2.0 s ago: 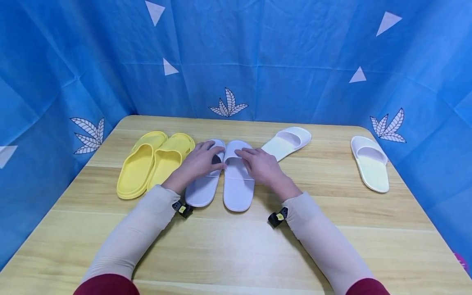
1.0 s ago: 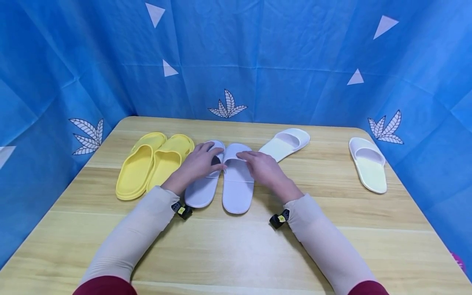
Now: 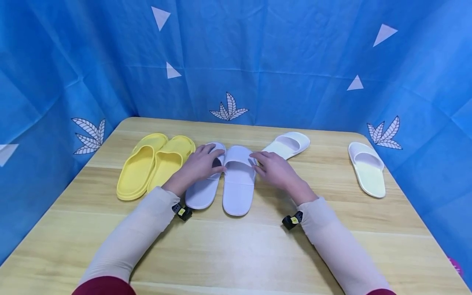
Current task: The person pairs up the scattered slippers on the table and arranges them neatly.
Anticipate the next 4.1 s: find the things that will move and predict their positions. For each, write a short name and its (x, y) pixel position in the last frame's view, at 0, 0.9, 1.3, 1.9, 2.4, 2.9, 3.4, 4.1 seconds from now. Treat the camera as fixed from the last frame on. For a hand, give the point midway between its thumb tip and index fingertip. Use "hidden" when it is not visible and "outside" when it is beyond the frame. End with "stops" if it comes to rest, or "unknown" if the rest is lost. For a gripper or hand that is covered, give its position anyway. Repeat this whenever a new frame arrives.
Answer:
right hand: (249, 161) (287, 160) (300, 159) (319, 157) (334, 155) (344, 155) (347, 154) (349, 151)

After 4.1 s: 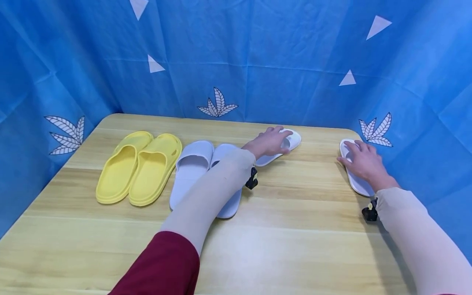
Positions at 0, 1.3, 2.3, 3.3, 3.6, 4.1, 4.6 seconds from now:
white slipper: (276, 147) (278, 147) (279, 152) (279, 158) (278, 160) (276, 165) (273, 170)
white slipper: (359, 167) (359, 167) (356, 171) (352, 176) (348, 177) (342, 180) (334, 183)
left hand: (289, 142) (292, 144) (295, 147) (295, 151) (294, 152) (292, 156) (288, 159)
right hand: (340, 149) (343, 151) (340, 153) (335, 160) (332, 160) (326, 162) (318, 165)

